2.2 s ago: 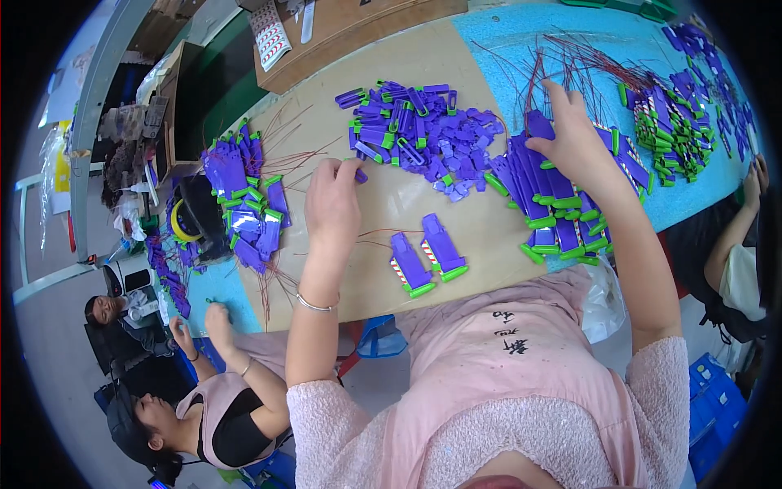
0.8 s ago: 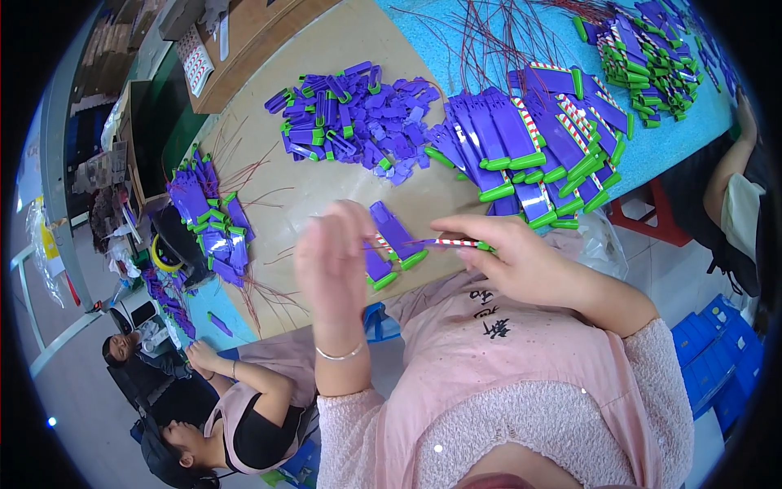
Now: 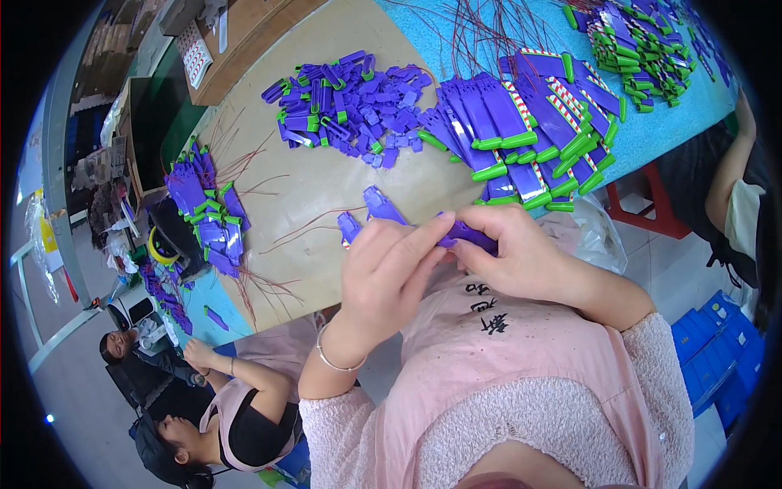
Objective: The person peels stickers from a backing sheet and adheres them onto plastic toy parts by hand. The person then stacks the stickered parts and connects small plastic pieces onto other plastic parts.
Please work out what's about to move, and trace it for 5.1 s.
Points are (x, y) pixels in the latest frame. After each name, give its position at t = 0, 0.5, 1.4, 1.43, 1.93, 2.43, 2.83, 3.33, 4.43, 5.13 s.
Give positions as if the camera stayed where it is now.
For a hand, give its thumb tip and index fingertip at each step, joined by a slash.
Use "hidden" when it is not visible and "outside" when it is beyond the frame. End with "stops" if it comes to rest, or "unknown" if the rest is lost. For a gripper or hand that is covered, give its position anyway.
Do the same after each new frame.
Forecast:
purple toy wing with striped sticker: (468, 236) (467, 245) (363, 236) (363, 236) (363, 236) (363, 236) (363, 236) hidden hidden hidden
purple toy wing with striped sticker: hidden hidden (459, 190) (454, 198) (451, 238) (440, 227) (449, 249) (454, 240) (383, 218) (383, 218)
purple toy wing with striped sticker: hidden hidden hidden hidden hidden hidden hidden hidden (492, 107) (434, 216)
purple clip with green tip: hidden hidden (338, 149) (338, 149) (432, 220) (459, 230) hidden hidden hidden hidden
purple clip with green tip: hidden hidden hidden hidden hidden hidden hidden hidden (309, 130) (377, 211)
small purple plastic cover: hidden hidden hidden hidden hidden hidden (368, 159) (427, 226) hidden hidden
left hand: (429, 244)/(437, 214) (439, 240)/(432, 228) (341, 154)/(333, 139) (347, 156)/(337, 143) (434, 238)/(427, 221) (342, 212)/(342, 223) (367, 169)/(369, 156) (425, 231)/(408, 223) (327, 146)/(320, 144) (392, 214)/(378, 187)
right hand: (456, 250)/(455, 246) (454, 255)/(466, 250) (465, 179)/(454, 178) (457, 196)/(445, 203) (444, 250)/(445, 249) (447, 239)/(417, 200) (444, 264)/(444, 255) (443, 249)/(439, 239) (497, 112)/(509, 86) (438, 221)/(426, 219)

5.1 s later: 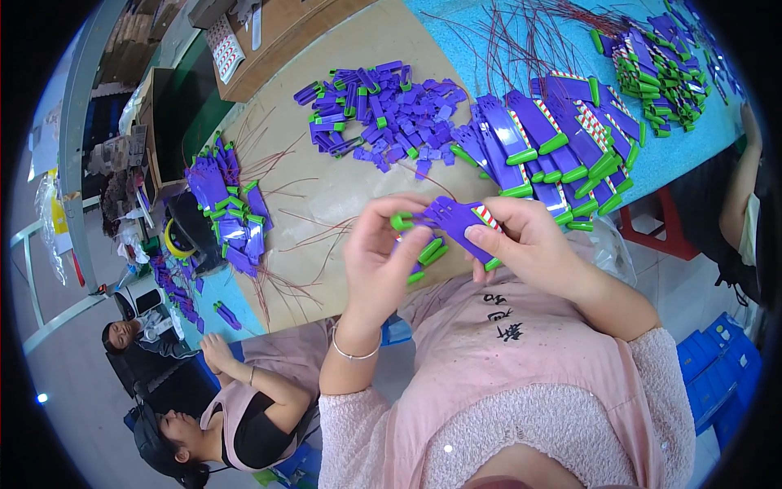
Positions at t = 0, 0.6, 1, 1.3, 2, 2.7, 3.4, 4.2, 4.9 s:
purple toy wing with striped sticker: (466, 230) (458, 245) (459, 231) (458, 231) (436, 298) (479, 279) (481, 247) (391, 250) (391, 250)
purple toy wing with striped sticker: hidden hidden hidden hidden hidden hidden hidden (516, 122) (463, 226)
purple clip with green tip: (412, 221) (460, 235) (477, 234) (472, 233) hidden hidden hidden hidden hidden
purple clip with green tip: hidden hidden hidden hidden hidden hidden hidden (350, 147) (402, 192)
small purple plastic cover: hidden hidden hidden hidden hidden (366, 161) (458, 236) hidden hidden
left hand: (426, 225)/(415, 198) (446, 244)/(436, 242) (342, 174)/(365, 194) (453, 216)/(440, 224) (316, 266)/(359, 315) (373, 170)/(363, 160) (453, 236)/(445, 230) (337, 178)/(334, 168) (427, 234)/(408, 185)
right hand: (469, 234)/(457, 232) (453, 263)/(426, 201) (467, 244)/(448, 191) (468, 241)/(450, 177) (451, 299)/(431, 291) (478, 284)/(465, 279) (469, 256)/(478, 252) (513, 127)/(522, 98) (468, 219)/(460, 240)

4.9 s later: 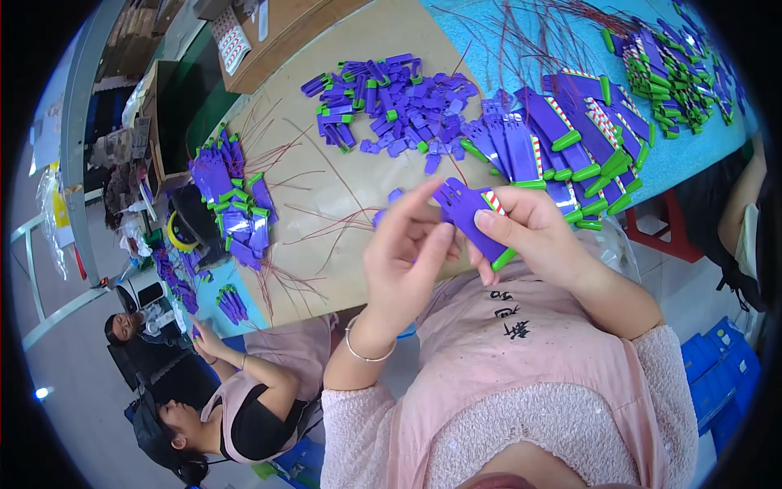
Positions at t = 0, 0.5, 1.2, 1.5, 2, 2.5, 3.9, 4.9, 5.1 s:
purple toy wing with striped sticker: (474, 221) (477, 236) (471, 250) (482, 229) (493, 241) (488, 242) (408, 225) stops
purple toy wing with striped sticker: hidden hidden hidden hidden hidden hidden (523, 146) (500, 212) (497, 236)
purple clip with green tip: (413, 185) (459, 230) hidden hidden hidden hidden hidden hidden hidden
purple clip with green tip: hidden hidden hidden hidden hidden hidden (348, 137) (460, 195) (481, 211)
small purple plastic cover: hidden hidden (372, 150) (404, 174) (472, 230) (469, 232) hidden hidden hidden
left hand: (439, 228)/(420, 177) (456, 244)/(457, 221) (371, 160)/(365, 146) (426, 208)/(431, 190) (474, 243)/(463, 213) (461, 240)/(450, 228) (354, 162)/(347, 159) (455, 209)/(441, 166) (462, 230)/(462, 193)
right hand: (481, 214)/(472, 235) (477, 247)/(475, 247) (469, 261)/(467, 239) (472, 243)/(467, 240) (484, 248)/(496, 245) (481, 253)/(495, 249) (524, 176)/(535, 127) (500, 200)/(489, 217) (490, 239)/(487, 247)

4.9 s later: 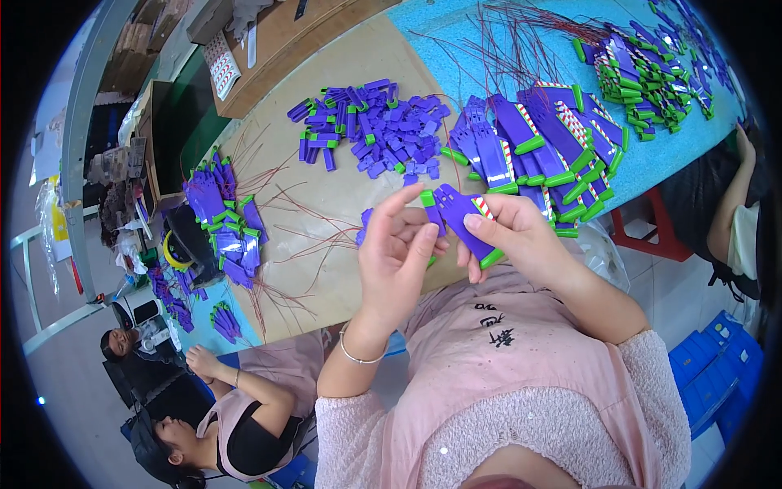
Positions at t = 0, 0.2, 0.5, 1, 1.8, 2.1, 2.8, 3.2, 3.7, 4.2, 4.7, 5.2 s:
purple toy wing with striped sticker: (467, 225) (468, 248) (444, 258) (453, 249) (481, 241) (431, 204) (424, 241) stops
purple toy wing with striped sticker: hidden hidden hidden hidden hidden hidden (456, 214) (458, 231) (454, 241) (469, 245) (465, 230) (472, 238)
purple clip with green tip: (433, 211) (454, 226) hidden hidden hidden hidden hidden hidden hidden hidden hidden hidden
purple clip with green tip: hidden hidden hidden hidden (332, 155) (332, 155) (348, 174) (425, 211) (473, 241) hidden hidden hidden
small purple plastic cover: hidden hidden hidden (374, 172) (456, 234) hidden hidden hidden hidden hidden hidden hidden
small purple plastic cover: hidden hidden hidden hidden hidden hidden hidden hidden hidden (400, 184) (439, 231) (451, 230)
left hand: (429, 225)/(414, 185) (437, 244)/(436, 210) (449, 256)/(441, 253) (373, 178)/(365, 169) (448, 238)/(444, 226) (408, 200)/(410, 192) (348, 191)/(341, 192) (427, 236)/(419, 206) (404, 222)/(408, 237) (405, 187)/(390, 184) (431, 227)/(417, 221) (443, 233)/(438, 229)
right hand: (470, 214)/(462, 231) (464, 252)/(462, 260) (446, 264)/(423, 203) (454, 257)/(450, 241) (464, 251)/(474, 251) (477, 190)/(489, 163) (459, 213)/(451, 217) (453, 230)/(455, 249) (455, 259)/(438, 219) (460, 262)/(464, 255) (455, 246)/(452, 252) (455, 246)/(467, 248)

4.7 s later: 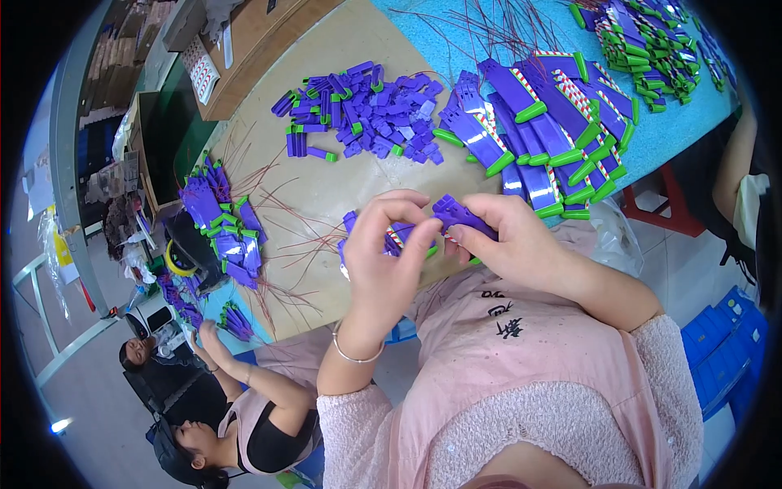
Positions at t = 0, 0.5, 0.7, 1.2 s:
purple toy wing with striped sticker: (463, 220) (472, 229) (440, 221) (426, 213)
purple toy wing with striped sticker: (483, 141) (483, 141) (483, 141) (444, 186)
purple clip with green tip: (321, 154) (321, 154) (321, 154) (366, 177)
left hand: (427, 217)/(412, 212) (441, 223)/(436, 218) (411, 198)/(408, 193) (355, 179)/(348, 160)
right hand: (455, 236)/(453, 242) (455, 236)/(469, 237) (462, 188)/(471, 160) (453, 192)/(452, 186)

